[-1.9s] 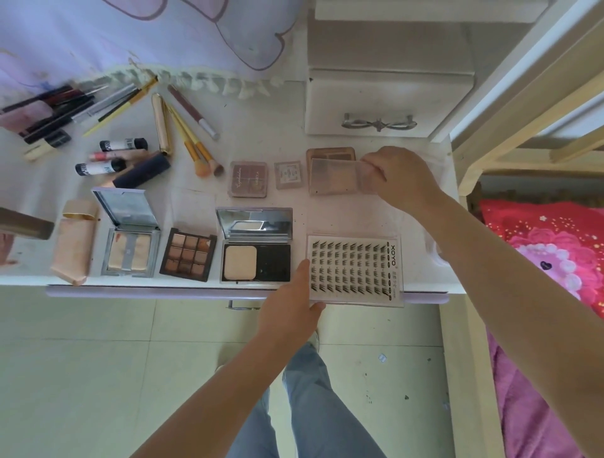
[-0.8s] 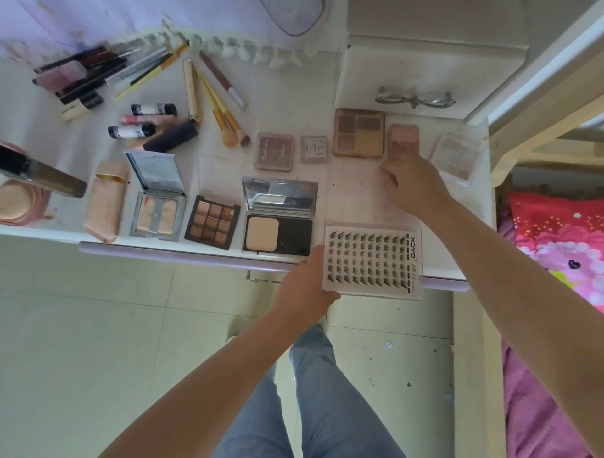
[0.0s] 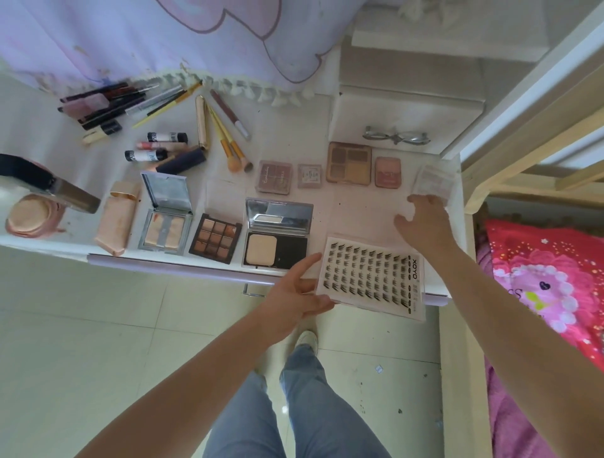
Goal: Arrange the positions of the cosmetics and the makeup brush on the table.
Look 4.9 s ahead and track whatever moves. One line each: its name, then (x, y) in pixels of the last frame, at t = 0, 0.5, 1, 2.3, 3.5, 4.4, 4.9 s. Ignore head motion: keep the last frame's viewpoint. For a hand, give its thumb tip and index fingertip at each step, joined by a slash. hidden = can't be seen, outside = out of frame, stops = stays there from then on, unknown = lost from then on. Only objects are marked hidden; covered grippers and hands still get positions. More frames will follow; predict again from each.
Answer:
false eyelash box: (371, 276) (258, 209) outside outside hidden hidden hidden
round three-shade concealer pot: (436, 253) (436, 253) (436, 253) (436, 253) (436, 253) (423, 228) (414, 233)
left hand: (327, 307)/(327, 260) (221, 249)/(218, 182) outside outside (378, 239)/(380, 204) (393, 227)/(380, 222) (421, 216)/(405, 220)
right hand: (396, 215)/(407, 195) (346, 123)/(345, 96) outside (23, 75)/(41, 73) (427, 254)/(446, 228) (424, 210)/(413, 229) (406, 216)/(399, 246)

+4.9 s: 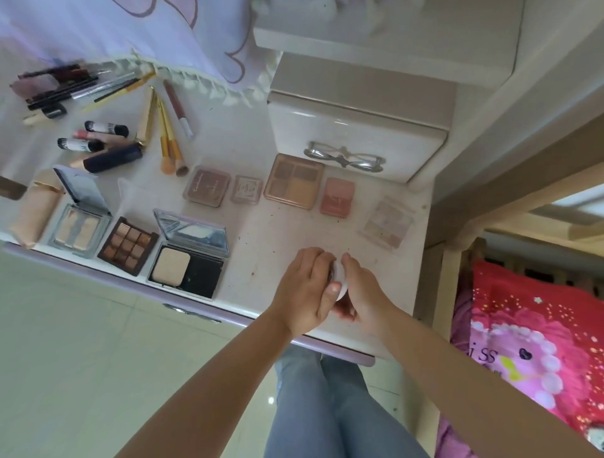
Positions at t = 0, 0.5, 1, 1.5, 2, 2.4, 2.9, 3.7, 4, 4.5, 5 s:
round three-shade concealer pot: (335, 280) (301, 264) (261, 286) (249, 288) (242, 284) stops
round white lettered lid: (342, 281) (329, 264) (302, 268) (269, 251) (257, 251) stops
white nine-shade glitter palette: (388, 223) (388, 223) (388, 223) (388, 223) (388, 223) (385, 223) (357, 277) (315, 289) (298, 300) (295, 301) (293, 298)
left hand: (335, 264)/(334, 260) (289, 239)/(307, 270) (239, 265)/(261, 276) (257, 294)/(228, 283) (252, 300)/(222, 287) (335, 292)/(330, 275) (341, 303)/(336, 254) (314, 321)/(300, 271) (290, 325)/(275, 285) (284, 330)/(278, 288) (294, 283)/(290, 258)
right hand: (344, 253)/(323, 289) (324, 252)/(315, 240) (300, 288)/(311, 263) (279, 271)/(278, 241) (266, 265)/(268, 234) (370, 249)/(386, 205) (361, 306)/(355, 267) (344, 249)/(330, 257) (329, 232)/(331, 256) (333, 225)/(329, 234) (339, 223)/(336, 200)

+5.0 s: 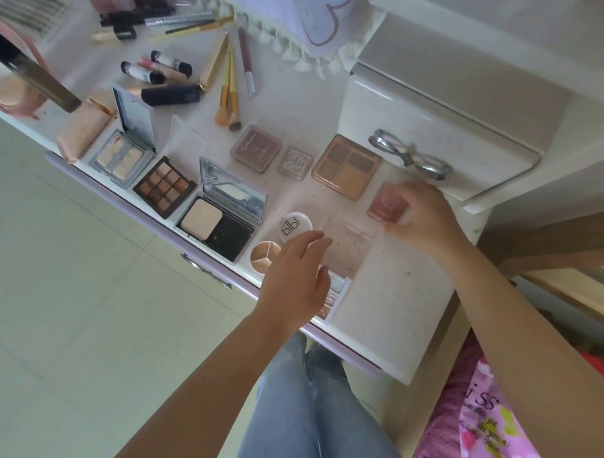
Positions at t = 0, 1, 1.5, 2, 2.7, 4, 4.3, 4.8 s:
pink two-shade blush compact: (388, 204) (391, 303) (372, 314) stops
tan four-shade contour palette: (346, 167) (346, 167) (346, 167) (346, 167) (339, 166) (416, 267) (429, 239) (430, 235)
left hand: (322, 271)/(325, 244) (369, 316)/(396, 283) (353, 310)/(355, 309) (342, 307)/(344, 291) (299, 228)/(297, 215) (380, 286)/(399, 222) (397, 262)/(416, 208) (402, 246)/(420, 205)
right hand: (382, 223)/(385, 198) (405, 293)/(406, 289) (403, 266)/(389, 275) (415, 236)/(411, 236) (335, 193)/(353, 165) (429, 293)/(424, 258) (500, 193)/(474, 201) (506, 189)/(476, 189)

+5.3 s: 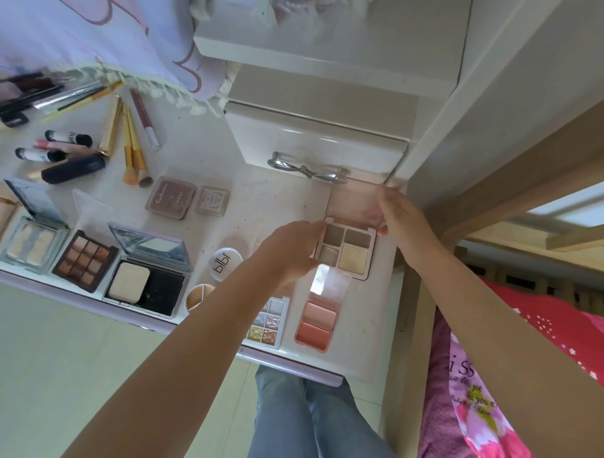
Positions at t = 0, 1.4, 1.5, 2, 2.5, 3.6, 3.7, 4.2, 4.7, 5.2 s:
tan four-shade contour palette: (345, 247) (330, 236) stops
small clear square compact: (212, 200) (208, 176) (197, 168) (201, 176) (226, 199) (275, 219) (273, 219) (260, 216) stops
mauve four-shade eyeshadow palette: (171, 197) (171, 197) (171, 197) (171, 197) (171, 197) (171, 197) (172, 198) (177, 200) (184, 161) (169, 166)
left hand: (317, 254)/(326, 223) (151, 175)/(160, 162) (163, 173)/(176, 170) (206, 187)/(193, 179) (229, 225)/(212, 206) (232, 197)/(245, 188) (204, 185)/(219, 172) (157, 200)/(172, 170) (172, 177)/(180, 146) (151, 193)/(175, 149)
right hand: (377, 183)/(363, 189) (213, 199)/(199, 163) (200, 196)/(198, 155) (221, 203)/(215, 163) (240, 210)/(240, 184) (295, 201)/(302, 184) (268, 195)/(276, 189) (171, 217)/(180, 183) (185, 186)/(175, 150) (162, 195)/(170, 164)

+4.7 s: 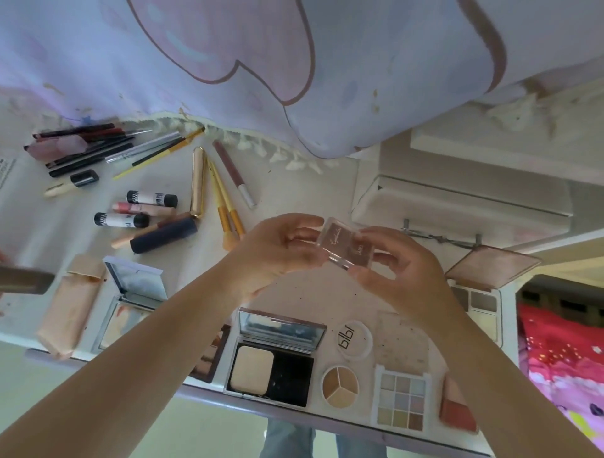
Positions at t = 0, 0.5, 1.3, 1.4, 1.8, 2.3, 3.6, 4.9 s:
mauve four-shade eyeshadow palette: (344, 246) (366, 267) (385, 289) (387, 287) (370, 293) (361, 280) (356, 285) (326, 273)
left hand: (326, 261)/(333, 227) (346, 299)/(348, 239) (347, 270)/(359, 251) (362, 310)/(354, 243) (345, 314)/(349, 246) (338, 292)/(359, 241) (331, 287)/(335, 271) (177, 168)/(190, 150)
right hand: (341, 271)/(349, 240) (358, 300)/(357, 261) (376, 318)/(385, 294) (381, 318)/(386, 284) (363, 319)/(359, 267) (399, 226)/(374, 248) (380, 268)/(373, 261) (243, 182)/(254, 188)

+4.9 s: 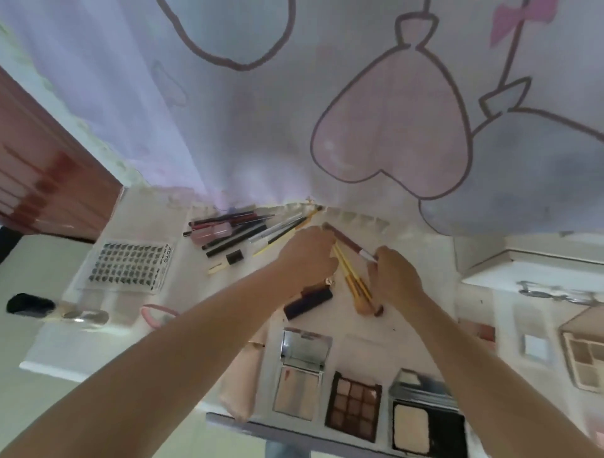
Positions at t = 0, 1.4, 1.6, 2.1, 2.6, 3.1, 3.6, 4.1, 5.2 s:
mauve lip gloss with silver cap: (350, 243) (403, 269) (415, 268) (412, 265) (420, 269) (430, 281) (453, 278) stops
yellow brush with orange bristles: (350, 281) (350, 281) (350, 281) (350, 281) (350, 281) (350, 281) (350, 281) (350, 273) (405, 279)
yellow brush with dark-tipped bristles: (360, 279) (360, 279) (360, 279) (360, 279) (360, 279) (360, 279) (360, 279) (354, 267) (425, 274)
left hand: (334, 251)/(334, 234) (391, 272)/(385, 278) (401, 271)/(394, 282) (395, 270)/(382, 282) (404, 273)/(397, 287) (430, 279)/(421, 285) (360, 262)/(350, 260) (307, 266)/(302, 263) (297, 254)/(297, 247)
right hand: (370, 255)/(375, 259) (432, 270)/(432, 276) (446, 252)/(436, 271) (433, 267)/(432, 256) (448, 268)/(446, 252) (472, 306)/(470, 288) (449, 298)/(448, 284) (358, 288)/(360, 278) (321, 267)/(335, 261)

